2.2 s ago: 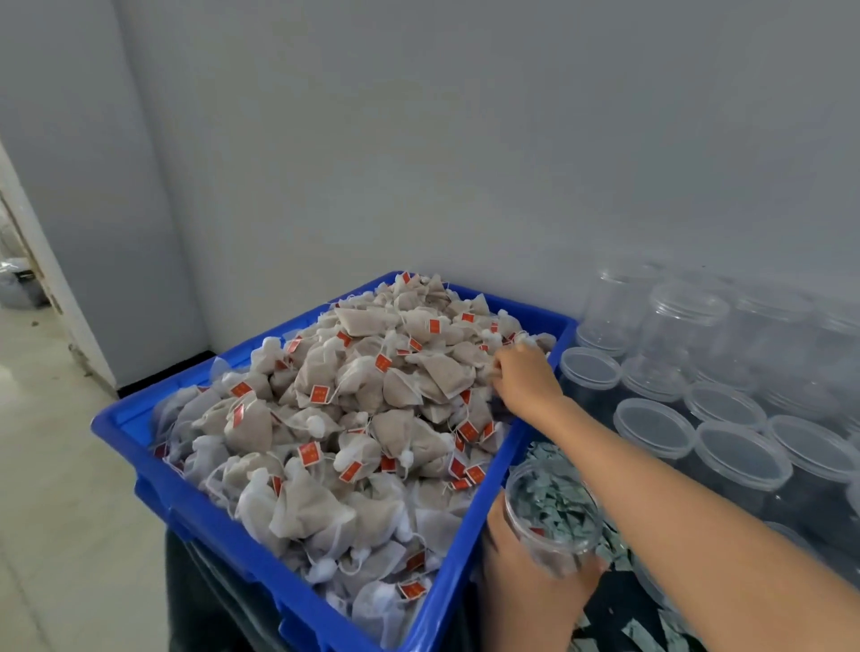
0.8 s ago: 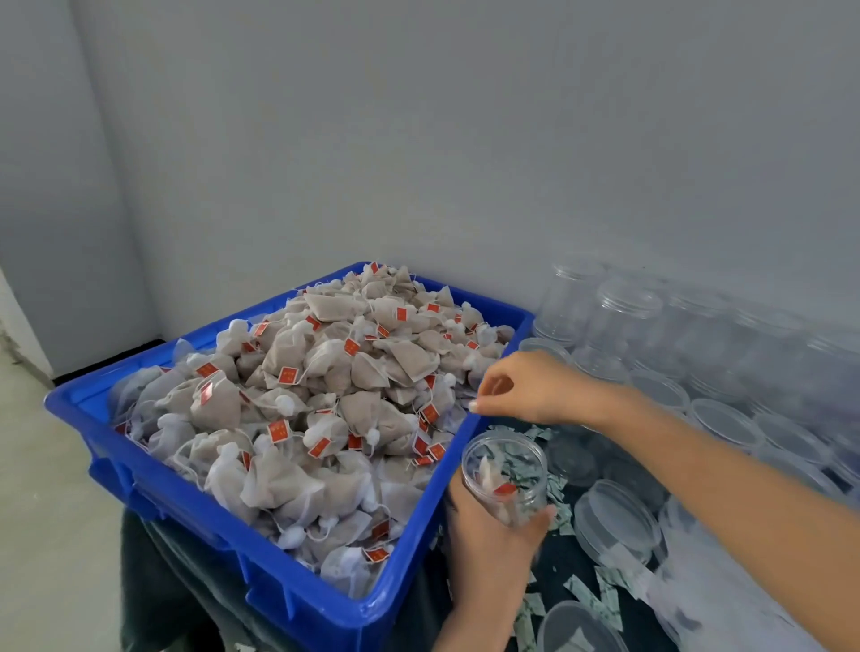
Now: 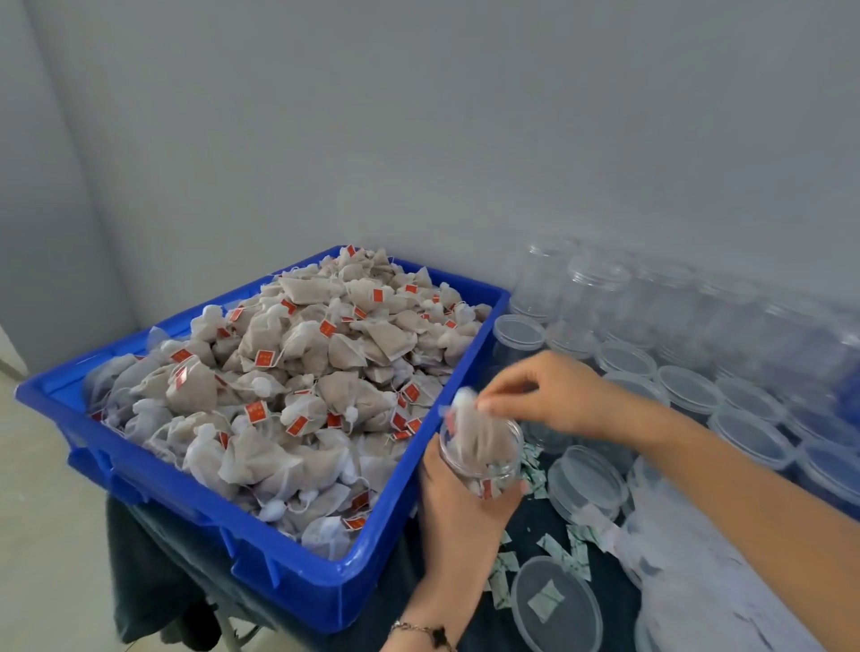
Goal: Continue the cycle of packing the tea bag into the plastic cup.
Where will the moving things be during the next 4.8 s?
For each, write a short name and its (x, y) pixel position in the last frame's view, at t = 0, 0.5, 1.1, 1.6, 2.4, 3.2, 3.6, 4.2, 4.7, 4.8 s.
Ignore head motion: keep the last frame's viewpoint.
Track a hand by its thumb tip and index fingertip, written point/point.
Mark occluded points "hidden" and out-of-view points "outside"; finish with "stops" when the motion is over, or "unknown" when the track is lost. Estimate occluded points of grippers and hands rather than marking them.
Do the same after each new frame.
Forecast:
clear plastic cup: (481, 457) (474, 478) (508, 464) (641, 511) (777, 578) outside outside outside outside outside
tea bag with red tag: (477, 433) (465, 479) (479, 475) (624, 503) (748, 559) outside hidden hidden hidden hidden
small green desiccant packet: hidden hidden hidden (633, 497) (758, 558) outside hidden hidden hidden hidden
left hand: (532, 487)/(462, 428) (523, 522)/(445, 447) (519, 505)/(493, 472) (688, 577)/(589, 465) outside/(710, 505) outside outside outside outside outside
right hand: (479, 404)/(478, 413) (512, 496)/(502, 481) (473, 517)/(475, 494) (757, 485)/(729, 458) outside outside outside outside outside outside

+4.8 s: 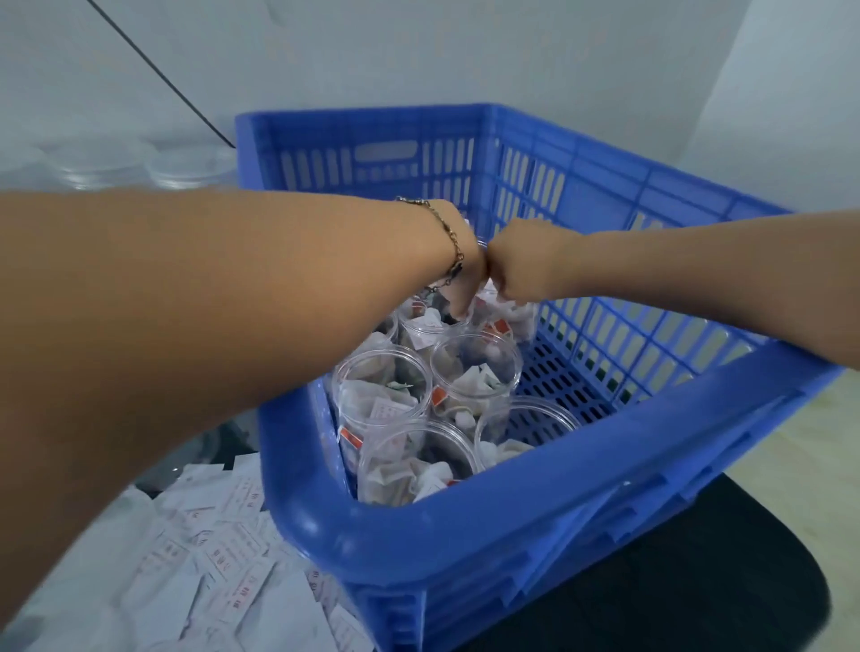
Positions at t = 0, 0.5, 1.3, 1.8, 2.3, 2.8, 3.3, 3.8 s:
left hand: (457, 314)/(470, 281) (430, 198)/(407, 178) outside (29, 277)/outside outside outside outside outside
right hand: (507, 292)/(516, 296) (506, 218)/(473, 228) (23, 253)/(40, 237) (49, 264)/(59, 258) outside outside unknown

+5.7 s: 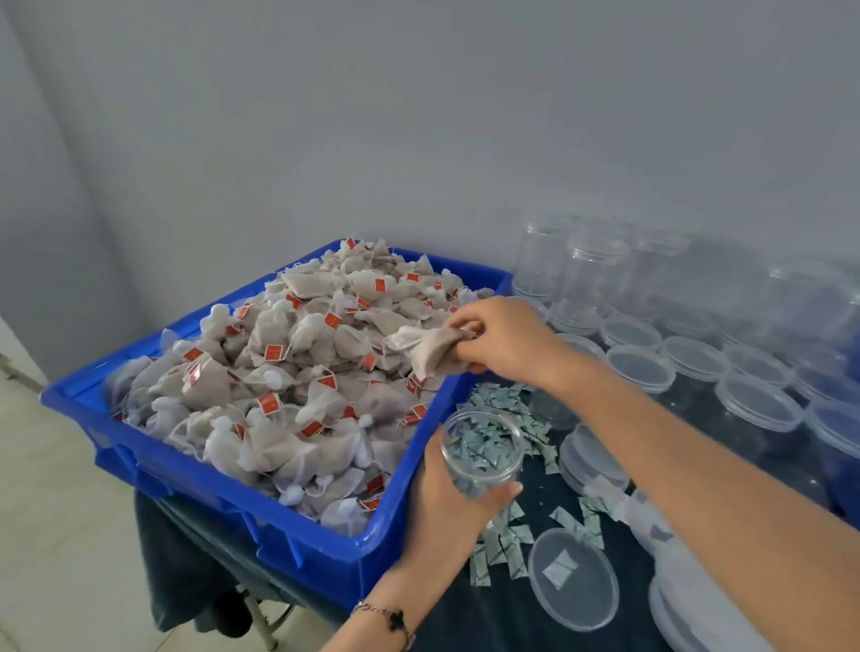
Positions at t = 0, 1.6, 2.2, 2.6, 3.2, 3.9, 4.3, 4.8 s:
clear plastic cup: (482, 454) (481, 461) (479, 468) stops
tea bag with red tag: (433, 350) (477, 487) (479, 482) hidden hidden hidden hidden hidden
tea bag with red tag: hidden (469, 340) (479, 428) (476, 476) hidden hidden hidden hidden
tea bag with red tag: hidden hidden hidden hidden (350, 441) (484, 483) stops
left hand: (523, 486)/(458, 418) (524, 504)/(454, 422) (526, 506)/(464, 432) (521, 499)/(450, 421) (502, 500)/(462, 430) (523, 516)/(463, 438) (517, 515)/(456, 434) (516, 510)/(453, 430)
right hand: (452, 348)/(439, 336) (466, 346)/(465, 318) (488, 439)/(471, 403) (426, 393)/(410, 396) (361, 416)/(345, 415) (519, 506)/(516, 498) (501, 518)/(512, 500) (557, 449)/(555, 449)

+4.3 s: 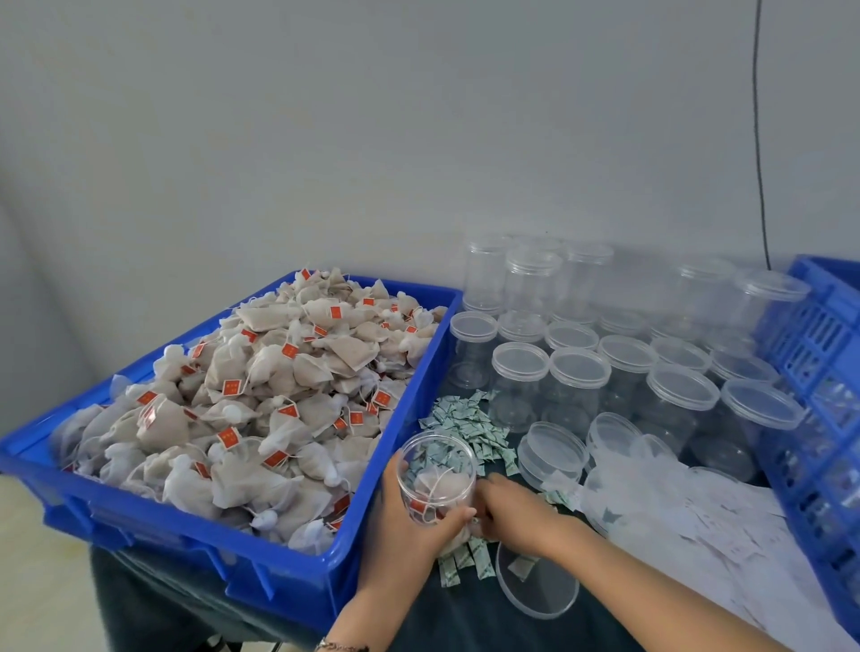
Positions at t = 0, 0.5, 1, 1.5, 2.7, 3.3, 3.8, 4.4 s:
clear plastic cup: (437, 480) (436, 481) (433, 480) (454, 470) (720, 479) (699, 469) (691, 461) (823, 412)
tea bag with red tag: (438, 491) (441, 490) (430, 490) (455, 481) (733, 489) (706, 477) hidden hidden
small green desiccant packet: hidden (510, 444) (445, 479) hidden (747, 502) (721, 491) hidden hidden
white paper label: hidden hidden hidden hidden hidden (730, 521) (709, 448) (822, 420)
left hand: (476, 515)/(415, 447) (475, 511)/(412, 443) (471, 510)/(417, 443) (499, 506)/(431, 434) (795, 539)/(709, 443) (775, 530)/(668, 423) (773, 518)/(686, 429) outside/(859, 369)
right hand: (466, 523)/(476, 506) (508, 449)/(505, 450) (442, 469)/(450, 477) (489, 479)/(478, 476) (744, 560)/(740, 511) (762, 511)/(745, 523) (741, 462)/(744, 464) outside

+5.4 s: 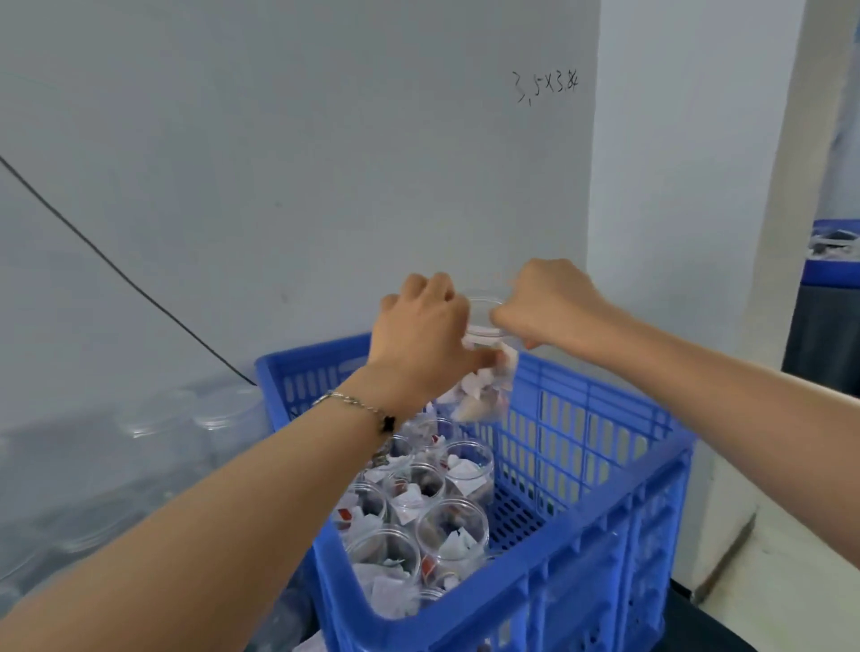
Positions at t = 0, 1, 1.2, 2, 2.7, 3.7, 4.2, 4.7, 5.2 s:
clear plastic cup: (481, 363) (509, 516) (509, 511) hidden hidden hidden hidden hidden hidden
clear plastic cup: (164, 437) (164, 437) (164, 437) (164, 437) (164, 440) outside outside outside outside
clear plastic lid: (157, 409) (157, 409) (157, 409) (157, 409) (152, 412) outside hidden outside outside
white paper label: (484, 376) (508, 514) (507, 512) hidden hidden hidden hidden hidden hidden
left hand: (509, 359)/(460, 335) (526, 503)/(491, 488) (483, 432)/(456, 425) unknown
right hand: (509, 319)/(523, 325) (537, 477)/(537, 477) (526, 439)/(524, 449) (140, 477)/(155, 478) (169, 467)/(157, 477) outside unknown

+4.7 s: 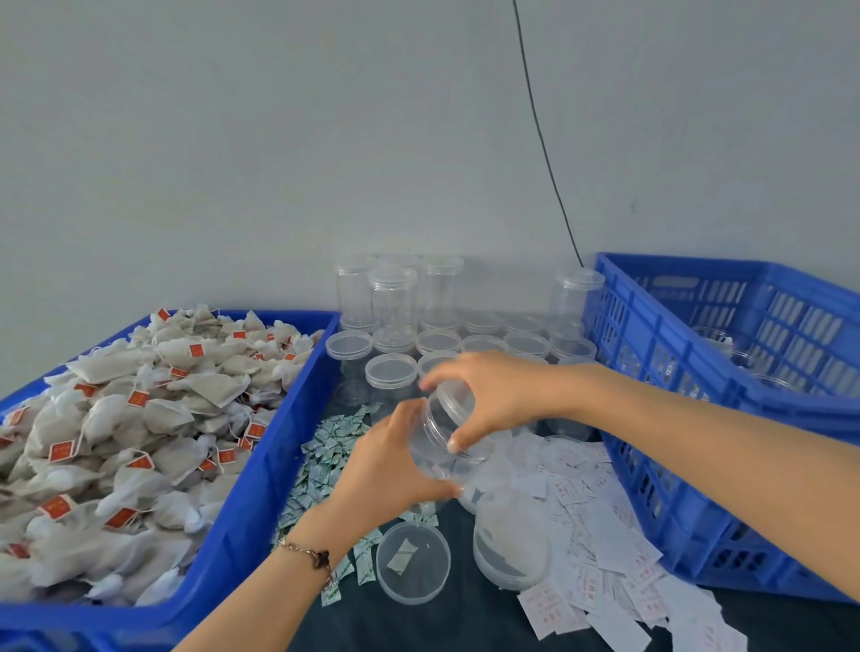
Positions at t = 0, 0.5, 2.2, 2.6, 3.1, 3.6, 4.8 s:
clear plastic cup: (443, 441) (402, 448) (314, 458) (321, 464) (327, 470) (333, 477) (326, 479)
clear plastic lid: (457, 406) (481, 423) hidden hidden hidden hidden hidden
tea bag with red tag: hidden hidden (278, 379) (323, 487) (326, 495) (330, 503) hidden
tea bag with red tag: hidden hidden hidden hidden (232, 445) (262, 400) (322, 503)
left hand: (460, 487)/(428, 399) (432, 480)/(370, 422) (332, 468)/(275, 431) (353, 502)/(289, 454) unknown
right hand: (446, 447)/(409, 374) (499, 434)/(486, 426) (277, 366)/(272, 360) (282, 388)/(268, 387) (219, 451)/(233, 422) (265, 404)/(266, 402) (246, 436)/(231, 432)

